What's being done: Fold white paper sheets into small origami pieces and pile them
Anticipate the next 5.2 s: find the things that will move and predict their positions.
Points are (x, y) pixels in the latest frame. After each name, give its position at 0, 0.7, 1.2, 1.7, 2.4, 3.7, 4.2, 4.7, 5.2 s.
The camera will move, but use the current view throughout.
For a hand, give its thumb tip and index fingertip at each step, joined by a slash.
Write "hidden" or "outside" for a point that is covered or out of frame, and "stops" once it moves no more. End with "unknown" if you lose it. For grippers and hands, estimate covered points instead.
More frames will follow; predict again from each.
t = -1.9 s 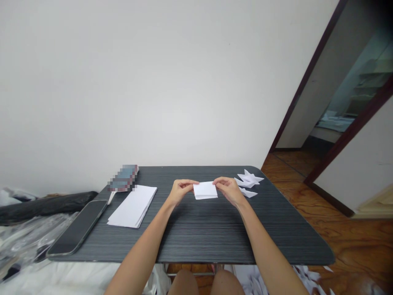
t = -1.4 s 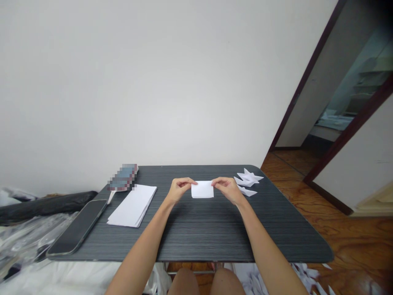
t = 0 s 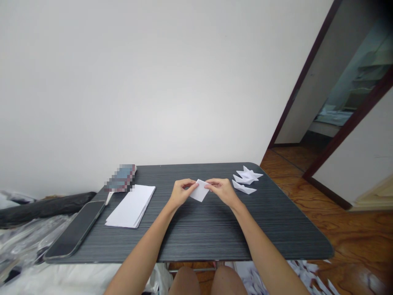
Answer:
white paper sheet being folded: (200, 191) (198, 197) (198, 198) (204, 197) (211, 189) (203, 188) stops
right hand: (205, 187)/(203, 184) (204, 190)/(200, 190) (203, 189)/(202, 195) (206, 185)/(206, 191) (216, 178)/(214, 183) (203, 188)/(197, 183) (204, 190)/(196, 186) (203, 190)/(196, 187) (203, 192)/(196, 191)

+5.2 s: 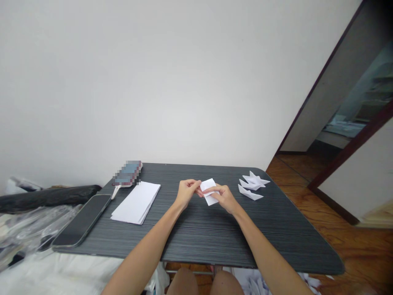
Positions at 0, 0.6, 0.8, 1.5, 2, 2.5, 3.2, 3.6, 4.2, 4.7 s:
white paper sheet being folded: (209, 191) (209, 188) (210, 189) (208, 185) (211, 183) (212, 185) (210, 185) (209, 185) (201, 184) (203, 192)
left hand: (202, 181)/(201, 188) (203, 183)/(204, 186) (205, 187)/(204, 187) (205, 185)/(208, 184) (205, 188)/(209, 188) (207, 188)/(208, 181) (206, 187)/(206, 180) (205, 187)/(207, 180) (199, 181)/(201, 182) (203, 185)/(203, 185)
right hand: (210, 194)/(203, 192) (210, 189)/(211, 173) (208, 190)/(206, 188) (213, 188)/(207, 182) (212, 185)/(210, 187) (213, 185)/(218, 189) (211, 187)/(211, 182) (211, 188)/(211, 179) (209, 190)/(205, 188) (205, 188)/(206, 187)

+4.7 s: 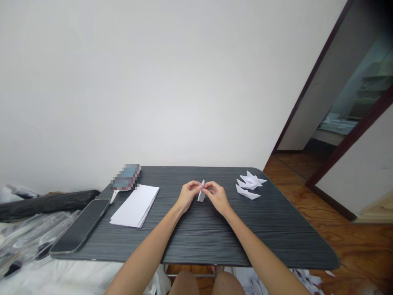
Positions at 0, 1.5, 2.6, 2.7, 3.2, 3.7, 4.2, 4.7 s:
left hand: (201, 186)/(201, 186) (205, 204)/(207, 196) (199, 195)/(199, 198) (197, 193)/(197, 196) (195, 193)/(201, 192) (195, 193)/(193, 196) (195, 192)/(194, 191) (196, 196)/(198, 198)
right hand: (203, 189)/(204, 188) (206, 195)/(203, 195) (209, 194)/(207, 197) (209, 193)/(209, 195) (211, 193)/(205, 192) (212, 194)/(210, 196) (209, 192)/(209, 191) (209, 196)/(207, 199)

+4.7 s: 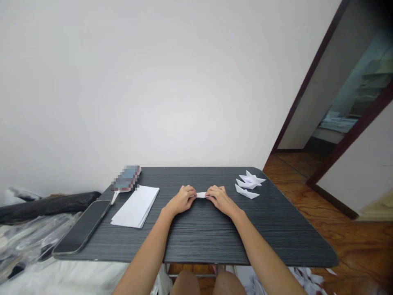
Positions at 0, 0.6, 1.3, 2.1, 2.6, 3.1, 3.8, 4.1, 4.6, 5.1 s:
white paper sheet being folded: (201, 195) (200, 192) (201, 193) (198, 194) (196, 185) (199, 188) (200, 193) (202, 195) (202, 186) (201, 183)
left hand: (195, 196)/(198, 199) (193, 195)/(196, 194) (191, 197)/(194, 200) (187, 187)/(188, 187) (191, 182)/(195, 187) (191, 186)/(194, 185) (193, 189)/(196, 189) (194, 190)/(197, 188) (192, 186)/(194, 184) (191, 184)/(191, 180)
right hand: (208, 196)/(206, 199) (207, 193)/(204, 191) (214, 197)/(209, 199) (203, 193)/(204, 195) (207, 191)/(201, 192) (209, 192)/(205, 185) (212, 189)/(208, 186) (211, 193)/(210, 190) (213, 187)/(211, 184) (211, 185)/(210, 185)

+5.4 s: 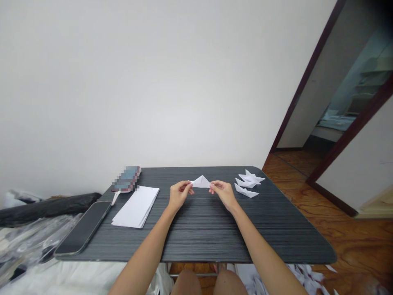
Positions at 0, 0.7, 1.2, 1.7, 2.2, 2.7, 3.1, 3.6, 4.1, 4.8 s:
white paper sheet being folded: (201, 183) (199, 189) (199, 190) (199, 190) (203, 188) (200, 184) (201, 185) (201, 181) (200, 183) (198, 190)
left hand: (192, 185)/(193, 185) (190, 190)/(190, 191) (194, 196)/(192, 194) (189, 198)/(192, 196) (201, 191)/(199, 191) (196, 186)/(199, 184) (197, 184)/(200, 180) (195, 180)/(197, 178) (198, 183)/(197, 179) (196, 181)/(198, 183)
right hand: (210, 185)/(210, 185) (209, 191)/(209, 193) (210, 195)/(208, 197) (211, 198)/(209, 193) (211, 191)/(212, 189) (202, 187)/(200, 190) (203, 183)/(201, 186) (205, 181)/(201, 176) (205, 184)/(202, 176) (202, 187)/(202, 189)

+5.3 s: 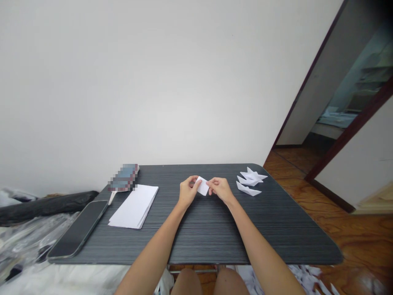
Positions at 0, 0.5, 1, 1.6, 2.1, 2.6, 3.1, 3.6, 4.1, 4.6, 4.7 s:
left hand: (201, 182)/(200, 179) (206, 188)/(205, 176) (202, 183)/(205, 180) (199, 180)/(200, 178) (201, 182)/(202, 181) (202, 183)/(204, 185) (202, 182)/(204, 182) (203, 186)/(207, 186) (203, 188)/(206, 187) (203, 187)/(205, 187) (202, 186)/(203, 183)
right hand: (206, 182)/(207, 186) (209, 181)/(210, 178) (208, 184)/(206, 180) (212, 181)/(212, 180) (208, 182)/(211, 182) (208, 183)/(207, 184) (209, 183)/(210, 182) (208, 185)/(207, 183) (207, 187)/(206, 185) (207, 187)/(205, 184) (208, 185)/(206, 181)

